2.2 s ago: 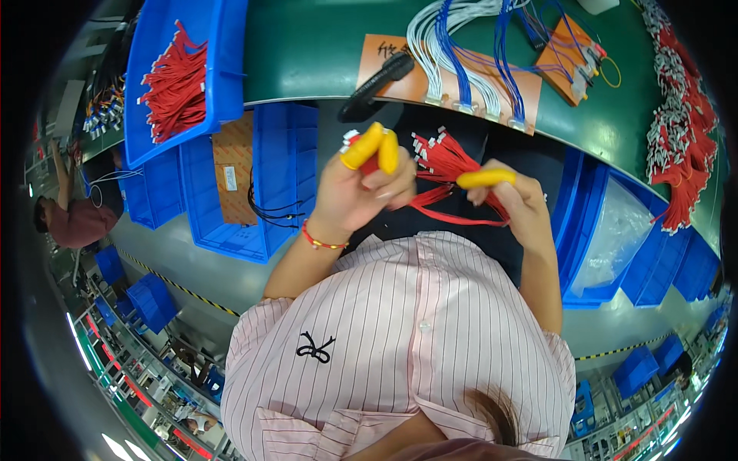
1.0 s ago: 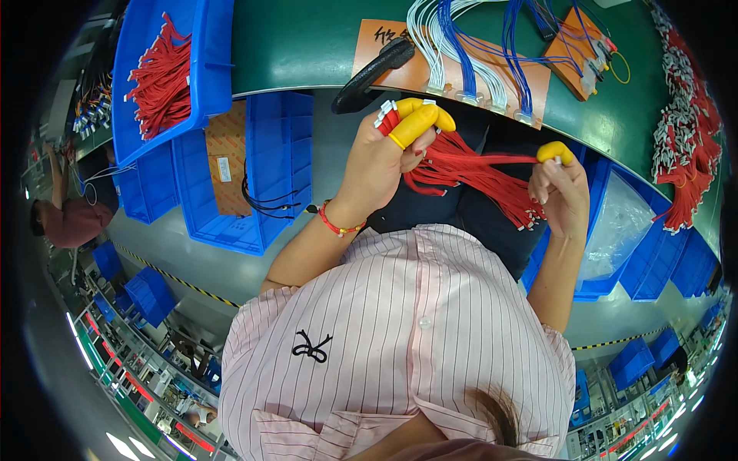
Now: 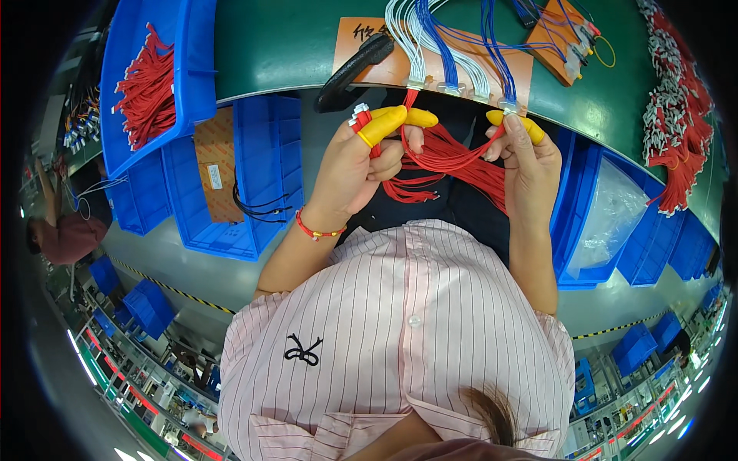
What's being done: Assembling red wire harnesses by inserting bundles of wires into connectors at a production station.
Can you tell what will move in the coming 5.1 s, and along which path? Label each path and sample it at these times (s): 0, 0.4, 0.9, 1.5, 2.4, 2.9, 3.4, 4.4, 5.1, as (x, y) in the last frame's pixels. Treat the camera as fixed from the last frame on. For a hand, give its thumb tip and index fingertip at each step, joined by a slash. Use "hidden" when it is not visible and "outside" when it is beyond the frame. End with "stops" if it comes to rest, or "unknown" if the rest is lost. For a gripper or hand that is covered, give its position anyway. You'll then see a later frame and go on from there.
bunch of red wire harnesses: (381, 171) (378, 173) (383, 174) (396, 153) (406, 175) (397, 154) (390, 147) (383, 171) (396, 150)
red wire harness: hidden hidden hidden hidden hidden (473, 159) (443, 174) (459, 181) (460, 174)
left hand: (387, 113)/(421, 121) (386, 125)/(418, 135) (392, 126)/(425, 135) (410, 92)/(439, 108) (422, 134)/(442, 125) (412, 105)/(435, 113) (406, 101)/(421, 102) (389, 119)/(422, 125) (412, 91)/(438, 110)
right hand: (515, 120)/(499, 116) (516, 117)/(500, 118) (520, 116)/(502, 118) (450, 147)/(453, 136) (458, 149)/(461, 141) (539, 169)/(530, 159) (500, 159)/(481, 149) (521, 119)/(497, 118) (517, 116)/(482, 117)

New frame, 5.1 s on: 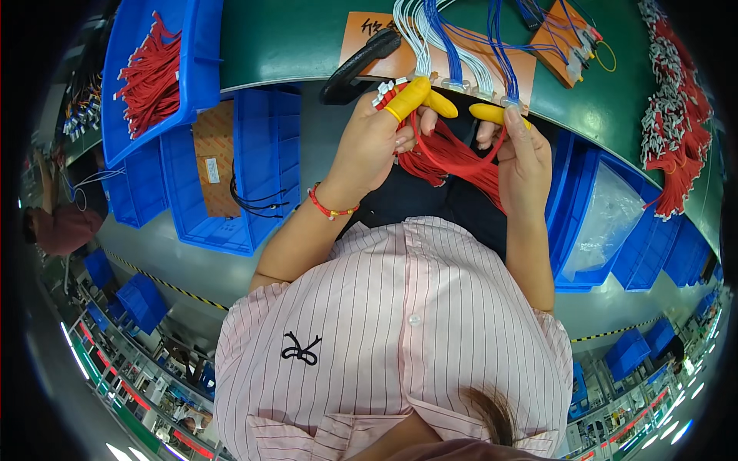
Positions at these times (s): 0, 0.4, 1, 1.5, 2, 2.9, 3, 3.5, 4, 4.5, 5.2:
bunch of red wire harnesses: (399, 144) (384, 178) (414, 166) (406, 154) (401, 149) (391, 168) (386, 174) (384, 176) (386, 176) (385, 176) (389, 188)
red wire harness: (461, 171) (433, 197) hidden hidden hidden hidden hidden hidden hidden hidden hidden
red wire harness: hidden hidden hidden (460, 145) (474, 147) (446, 167) (446, 168) (450, 174) stops
left hand: (417, 86)/(441, 107) (374, 118)/(398, 136) (437, 133)/(456, 126) (416, 110)/(437, 115) (417, 102)/(430, 105) (393, 105)/(429, 109) (387, 115)/(421, 114) (386, 125)/(417, 118) (390, 128)/(417, 121) (389, 129)/(417, 123) (397, 146)/(423, 171)
right hand: (519, 115)/(484, 115) (478, 147)/(464, 148) (457, 156)/(462, 144) (497, 162)/(493, 158) (537, 176)/(531, 153) (507, 119)/(484, 115) (508, 119)/(485, 115) (516, 119)/(493, 117) (515, 119)/(494, 118) (518, 120)/(494, 116) (505, 126)/(488, 117)

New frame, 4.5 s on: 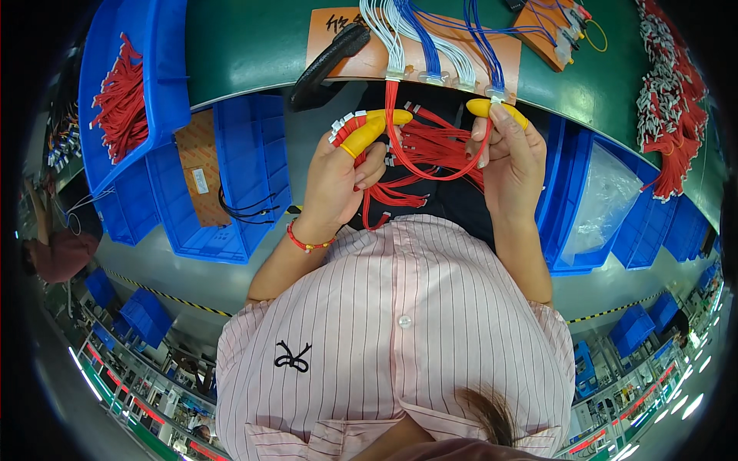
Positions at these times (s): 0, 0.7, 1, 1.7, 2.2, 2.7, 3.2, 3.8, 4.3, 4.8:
bunch of red wire harnesses: (368, 179) (372, 193) (378, 190) (366, 179) (383, 149) (369, 184) (359, 192) (384, 162) (381, 152) (378, 151)
red wire harness: (436, 177) (434, 177) (435, 174) (434, 181) (443, 173) (421, 219) hidden hidden hidden hidden
red wire harness: hidden hidden hidden hidden hidden hidden hidden (444, 144) (450, 176) (430, 177)
left hand: (367, 129)/(397, 120) (376, 147)/(407, 171) (386, 144)/(415, 167) (363, 122)/(401, 121) (389, 87)/(420, 96) (358, 123)/(388, 148) (362, 140)/(381, 132) (389, 120)/(416, 130) (390, 96)/(411, 105) (388, 93)/(406, 99)
right hand: (506, 109)/(479, 106) (491, 116)/(473, 108) (498, 112)/(477, 104) (506, 108)/(480, 103) (488, 129)/(464, 122) (476, 177)/(450, 177) (440, 126)/(449, 118) (472, 152)/(460, 140) (529, 182)/(515, 166) (492, 168)/(475, 153)

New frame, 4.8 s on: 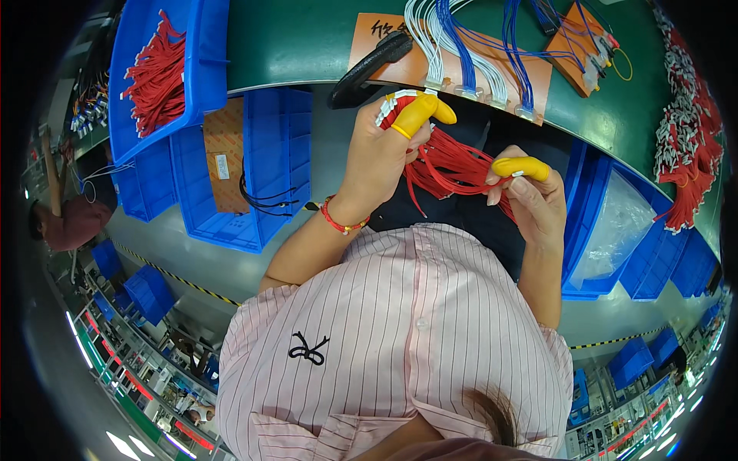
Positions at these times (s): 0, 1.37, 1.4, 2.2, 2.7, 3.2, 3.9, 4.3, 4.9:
bunch of red wire harnesses: (408, 156) (391, 191) (391, 191) (387, 189) (401, 176) (417, 161) (316, 227) (68, 128) hidden
large bunch of red wire harnesses: (470, 167) (470, 167) (470, 167) (470, 167) (470, 167) (470, 167) (474, 184) (488, 183) (474, 154)
left hand: (423, 101)/(439, 109) (388, 134)/(421, 136) (388, 135)/(420, 135) (388, 140)/(414, 130) (400, 115)/(436, 121) (426, 94)/(453, 112) (149, 180)/(185, 217) unknown
right hand: (515, 184)/(500, 168) (526, 132)/(511, 123) (525, 132)/(511, 122) (530, 128)/(516, 121) (525, 132)/(505, 125) (525, 126)/(491, 124) (465, 188)/(474, 141) (471, 182)/(481, 184) (439, 153)/(431, 143)

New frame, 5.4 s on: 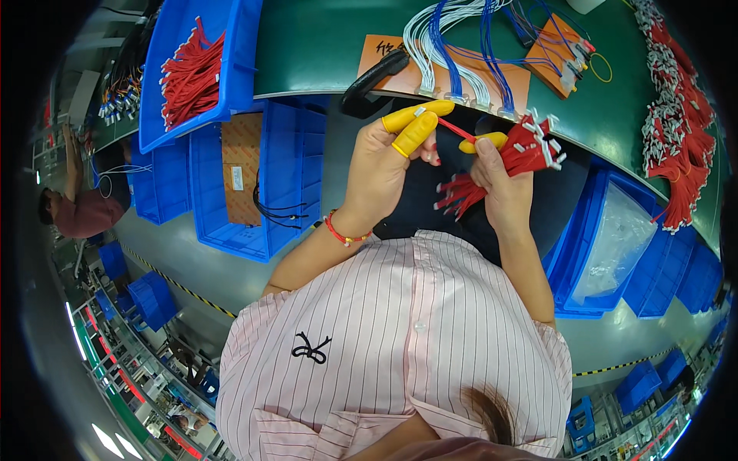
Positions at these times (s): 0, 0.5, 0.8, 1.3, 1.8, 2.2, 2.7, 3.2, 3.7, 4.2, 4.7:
large bunch of red wire harnesses: (502, 165) (479, 191) (519, 191) (516, 194) (513, 170) (518, 168) (516, 166) (513, 167) (515, 170) (518, 175) (615, 140)
red wire harness: (459, 131) (447, 157) (457, 155) (460, 162) (460, 177) (457, 174) (456, 178) stops
left hand: (424, 118)/(442, 105) (411, 122)/(435, 127) (388, 107)/(409, 113) (416, 110)/(432, 108) (414, 108)/(435, 105) (415, 103)/(433, 108) (419, 107)/(438, 113) (420, 106)/(438, 111) (420, 110)/(436, 111) (418, 111)/(436, 110) (419, 108)/(442, 119)
right hand: (479, 146)/(474, 142) (471, 187)/(462, 165) (506, 179)/(501, 176) (525, 162)/(513, 161) (508, 133)/(504, 140) (512, 129)/(510, 140) (513, 127)/(512, 144) (515, 127)/(508, 133) (516, 129)/(513, 139) (513, 142)/(509, 144) (585, 115)/(588, 78)

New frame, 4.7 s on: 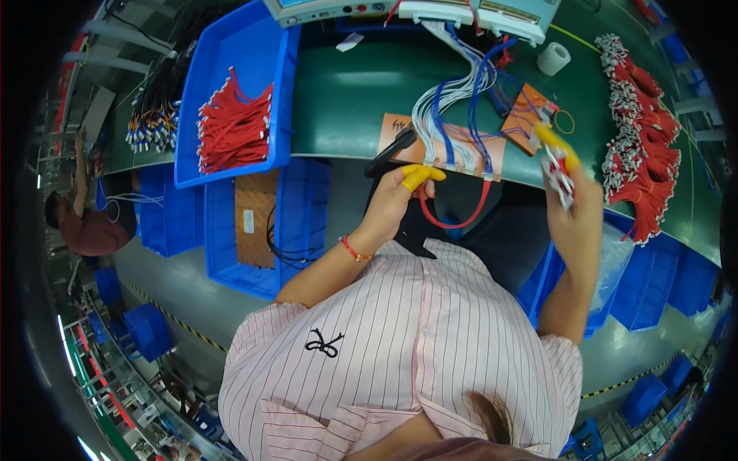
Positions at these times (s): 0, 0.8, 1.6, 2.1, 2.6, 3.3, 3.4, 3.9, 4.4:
large bunch of red wire harnesses: (562, 184) (547, 106) (489, 217) (488, 226) (489, 219) (504, 230) (498, 230) (495, 227) (490, 216)
red wire harness: (453, 226) (455, 225) (447, 237) (445, 214) (437, 216) (414, 221) hidden hidden hidden
red wire harness: hidden hidden hidden (463, 194) (453, 195) (460, 220) (457, 231) (447, 244) (435, 230)
left hand: (421, 172)/(438, 179) (425, 171)/(440, 177) (426, 190)/(441, 201) (449, 189)/(455, 176) (401, 180)/(418, 175) (418, 173)/(432, 180) (418, 171)/(432, 178) (418, 168)/(436, 172) (453, 220)/(460, 226)
right hand: (541, 170)/(542, 142) (539, 111)/(523, 65) (481, 189)/(480, 204) (470, 208)/(463, 211) (480, 205)/(478, 205) (526, 210)/(509, 206) (515, 215)/(498, 212) (488, 215)/(483, 211) (475, 196)/(468, 197)

